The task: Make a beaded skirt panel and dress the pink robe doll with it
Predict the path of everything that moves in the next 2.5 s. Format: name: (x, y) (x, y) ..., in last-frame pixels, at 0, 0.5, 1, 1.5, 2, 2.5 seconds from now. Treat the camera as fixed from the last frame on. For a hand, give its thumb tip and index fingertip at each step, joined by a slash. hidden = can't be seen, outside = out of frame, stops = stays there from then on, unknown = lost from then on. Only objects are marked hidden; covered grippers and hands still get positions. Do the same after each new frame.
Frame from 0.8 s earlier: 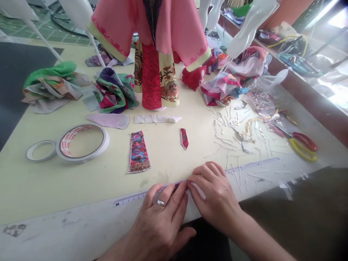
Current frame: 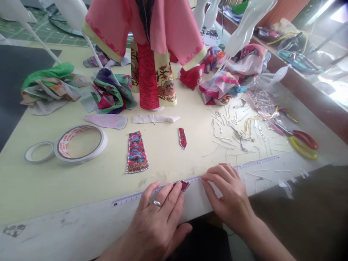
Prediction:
left hand: (190, 220)/(187, 196) (190, 221)/(190, 198) (193, 223)/(197, 197) (195, 223)/(197, 197) (197, 225)/(197, 196) (192, 217)/(195, 196)
right hand: (207, 181)/(202, 181) (215, 207)/(208, 208) (214, 217)/(206, 217) (217, 219)/(209, 219) (225, 221)/(218, 220) (238, 222)/(230, 222)

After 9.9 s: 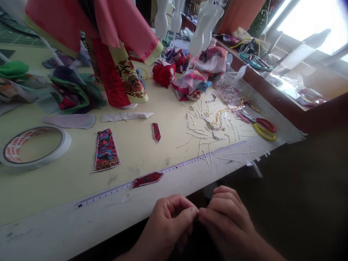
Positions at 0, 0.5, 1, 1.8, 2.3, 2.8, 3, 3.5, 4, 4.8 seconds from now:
tiny piece of silver bead trim: (198, 211) (196, 210) (195, 208) (195, 209) (194, 209) (198, 200) (199, 201) (195, 204) (193, 202) (192, 202)
left hand: (201, 207)/(196, 219) (198, 208)/(197, 223) (192, 208)/(195, 212) (187, 210)/(195, 213) (186, 210)/(196, 210) (183, 197)/(190, 188) (185, 197)/(190, 188) (189, 205)/(198, 202) (186, 204)/(194, 204) (184, 205)/(191, 205)
right hand: (208, 211)/(201, 214) (207, 210)/(198, 214) (204, 206)/(198, 212) (205, 209)/(197, 209) (207, 205)/(196, 211) (201, 198)/(201, 206) (201, 197)/(201, 205) (198, 203)/(197, 209) (197, 204)/(196, 210) (200, 204)/(196, 207)

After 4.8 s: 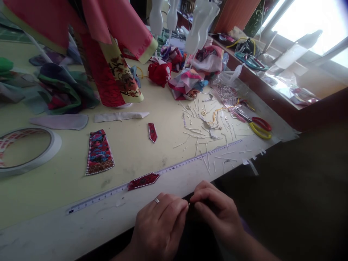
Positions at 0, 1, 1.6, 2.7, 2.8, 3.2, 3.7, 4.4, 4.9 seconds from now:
tiny piece of silver bead trim: (189, 204) (190, 206) (190, 205) (189, 204) (189, 206) (192, 209) (191, 208) (192, 211) hidden
left hand: (181, 207)/(187, 207) (185, 205)/(188, 214) (184, 205)/(187, 213) (180, 208)/(187, 208) (179, 211)/(186, 207) (181, 219)/(190, 209) (184, 221)/(190, 210) (185, 217)/(191, 213) (173, 201)/(178, 202)
right hand: (197, 205)/(193, 208) (192, 208)/(192, 211) (194, 205)/(194, 213) (194, 208)/(190, 209) (194, 208)/(191, 211) (193, 210)/(194, 215) (193, 209)/(196, 216) (195, 212)/(198, 218) (199, 211)/(204, 219)

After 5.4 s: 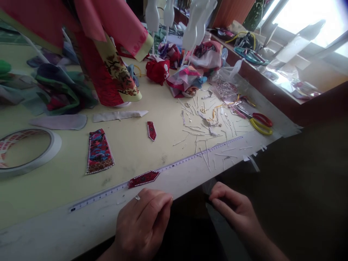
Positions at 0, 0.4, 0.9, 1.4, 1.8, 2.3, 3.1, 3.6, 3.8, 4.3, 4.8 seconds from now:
tiny piece of silver bead trim: hidden hidden hidden hidden hidden (160, 179) (159, 169) (155, 172) (148, 179) stops
left hand: (167, 200)/(172, 201) (181, 209)/(178, 223) (185, 209)/(180, 222) (161, 212)/(169, 205) (149, 211)/(161, 193) (146, 191)/(158, 179) (133, 197)/(146, 187) (135, 188)/(145, 181) (140, 180)/(147, 176) (141, 181)/(148, 180) (141, 180)/(145, 186)
right hand: (213, 199)/(212, 207) (195, 211)/(186, 211) (189, 213)/(181, 216) (178, 211)/(170, 211) (167, 197)/(159, 197) (164, 180)/(161, 182) (160, 168)/(162, 176) (155, 170)/(160, 178) (149, 177)/(156, 186) (148, 179)/(150, 189) (149, 181)/(147, 186)

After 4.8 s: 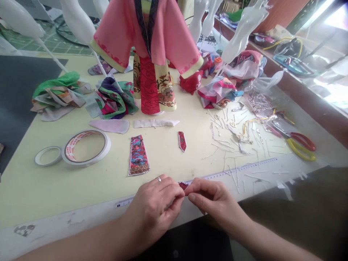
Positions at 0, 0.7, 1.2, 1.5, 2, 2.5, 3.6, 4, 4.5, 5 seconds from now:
tiny piece of silver bead trim: (185, 195) (184, 195) (184, 194) (185, 191) (189, 185) stops
left hand: (180, 194)/(184, 200) (179, 193)/(183, 198) (179, 193)/(183, 197) (179, 192)/(183, 195) (183, 203)/(187, 190) (183, 204)/(186, 193) (184, 207)/(189, 192) (186, 207)/(188, 193) (186, 207)/(189, 193) (185, 208)/(188, 191)
right hand: (187, 195)/(184, 199) (186, 196)/(185, 200) (187, 195)/(185, 200) (191, 193)/(189, 198) (195, 184)/(191, 190) stops

